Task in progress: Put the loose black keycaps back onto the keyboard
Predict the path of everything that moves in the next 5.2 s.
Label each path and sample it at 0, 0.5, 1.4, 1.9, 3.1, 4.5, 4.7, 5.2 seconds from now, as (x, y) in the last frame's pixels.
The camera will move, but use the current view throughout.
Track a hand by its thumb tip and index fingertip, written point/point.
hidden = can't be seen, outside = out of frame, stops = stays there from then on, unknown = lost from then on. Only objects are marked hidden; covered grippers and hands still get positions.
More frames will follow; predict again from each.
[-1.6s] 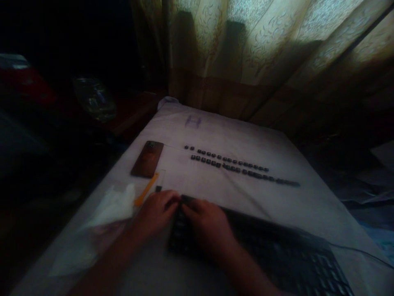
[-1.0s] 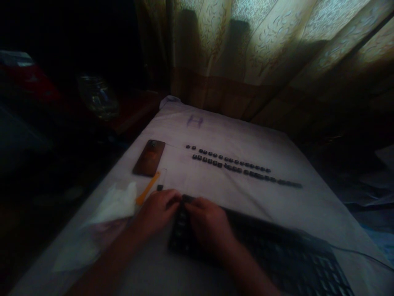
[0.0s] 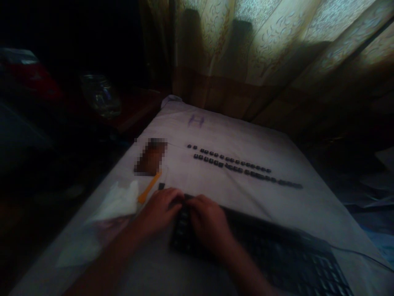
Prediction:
wire keycap puller with black handle: (162, 186) (162, 186) (187, 197) (190, 199) (194, 197) (209, 192) (210, 192) (202, 191)
left hand: (179, 205)/(183, 201) (154, 185)/(155, 186) (180, 203)/(180, 200) (186, 209)/(186, 211) (179, 200)/(188, 196) (180, 200)/(188, 196) (182, 206)/(188, 192) (183, 200)/(184, 199)
right hand: (193, 210)/(183, 206) (220, 211)/(213, 212) (204, 211)/(201, 193) (197, 207)/(195, 203) (187, 204)/(184, 206) (196, 193)/(197, 199) (197, 193)/(198, 198) (190, 195)/(188, 199)

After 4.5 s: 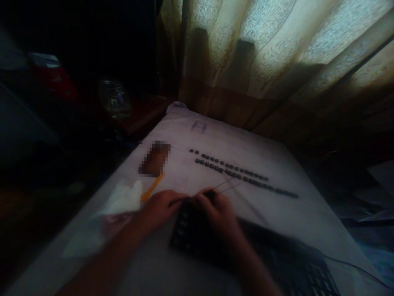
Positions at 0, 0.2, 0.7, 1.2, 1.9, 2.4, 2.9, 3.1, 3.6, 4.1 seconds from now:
wire keycap puller with black handle: (209, 195) (211, 195) (203, 194) (179, 177) (169, 180) stops
black keycap: (191, 200) (189, 201) (186, 199) (184, 200) (180, 200) (189, 205) (192, 207) (188, 207) (186, 210) (186, 211)
left hand: (181, 202)/(189, 198) (183, 207)/(189, 194) (184, 202)/(185, 201) (178, 197)/(175, 194) (183, 202)/(182, 200) (185, 207)/(191, 202) (178, 197)/(183, 194) (180, 201)/(188, 197) (181, 206)/(186, 201) (182, 213)/(186, 201)
right hand: (197, 196)/(197, 201) (198, 196)/(199, 201) (191, 197)/(190, 200) (174, 184)/(174, 180) (183, 207)/(180, 203) (192, 211)/(186, 203) (194, 210)/(191, 205) (191, 213)/(186, 208) (190, 216)/(184, 211) (190, 217)/(185, 213)

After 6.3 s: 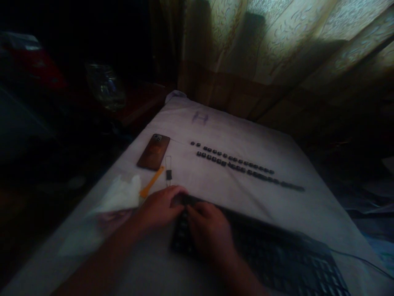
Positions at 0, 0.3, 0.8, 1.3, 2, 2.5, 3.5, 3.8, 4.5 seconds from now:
black keycap: (199, 153) (199, 153) (199, 153) (199, 153) (199, 153) (198, 155) (196, 205) (195, 211) (192, 210)
left hand: (181, 207)/(187, 195) (179, 207)/(186, 194) (179, 205)/(186, 194) (179, 194)/(183, 196) (182, 197)/(187, 198) (183, 196)/(188, 197) (189, 204)/(188, 207) (183, 203)/(183, 203) (186, 211)/(189, 200)
right hand: (191, 214)/(186, 210) (193, 214)/(186, 210) (195, 214)/(186, 211) (206, 182)/(200, 183) (201, 155)/(199, 151) (199, 159)/(197, 156) (204, 212)/(198, 206) (199, 218)/(193, 211) (195, 215)/(190, 214)

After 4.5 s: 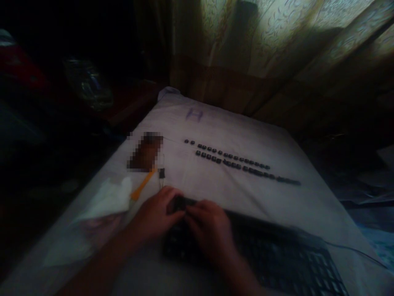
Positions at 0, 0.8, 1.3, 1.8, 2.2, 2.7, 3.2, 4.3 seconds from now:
left hand: (179, 213)/(182, 200) (178, 211)/(183, 198) (178, 211)/(183, 198) (178, 211)/(183, 197) (179, 207)/(182, 201) (176, 193)/(174, 198) (176, 195)/(174, 201) (175, 195)/(173, 203)
right hand: (188, 216)/(183, 215) (192, 218)/(183, 208) (195, 214)/(185, 209) (195, 212)/(185, 208) (195, 213)/(186, 212) (197, 213)/(187, 210) (196, 214)/(186, 212) (198, 155)/(196, 150)

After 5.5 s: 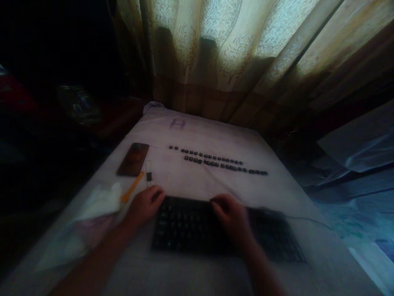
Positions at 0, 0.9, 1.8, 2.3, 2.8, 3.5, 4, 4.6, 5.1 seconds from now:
black keycap: (212, 201) (252, 218) (253, 220) (254, 217) (227, 206) (182, 196) (180, 200) (181, 207) (178, 210)
left hand: (164, 194)/(162, 197) (154, 218)/(157, 213) (182, 266)/(193, 253) (156, 239)/(161, 226) (188, 209)/(188, 202) (177, 203)/(178, 195) (175, 202)/(176, 198) (167, 196)/(169, 192) (172, 210)/(174, 190)
right hand: (215, 203)/(213, 203) (247, 219)/(240, 208) (249, 219)/(240, 206) (249, 220)/(242, 204) (224, 207)/(223, 201) (183, 200)/(184, 196) (181, 206)/(179, 202) (185, 212)/(180, 210) (183, 212)/(179, 215)

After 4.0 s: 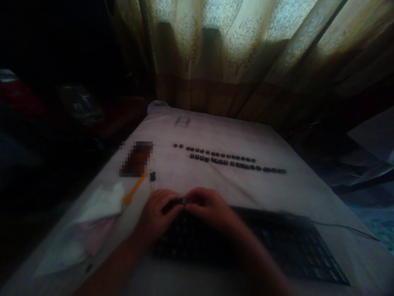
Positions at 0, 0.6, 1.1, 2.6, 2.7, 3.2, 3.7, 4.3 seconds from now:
black keycap: (184, 201) (186, 210) (183, 213) (181, 213) (181, 212) stops
left hand: (179, 204)/(180, 199) (171, 197)/(172, 193) (177, 212)/(179, 190) stops
right hand: (186, 208)/(184, 204) (191, 215)/(185, 213) (188, 215)/(184, 218) (186, 214)/(183, 218) (186, 214)/(185, 219) (185, 214)/(184, 218) (187, 216)/(184, 216) (190, 216)/(182, 212)

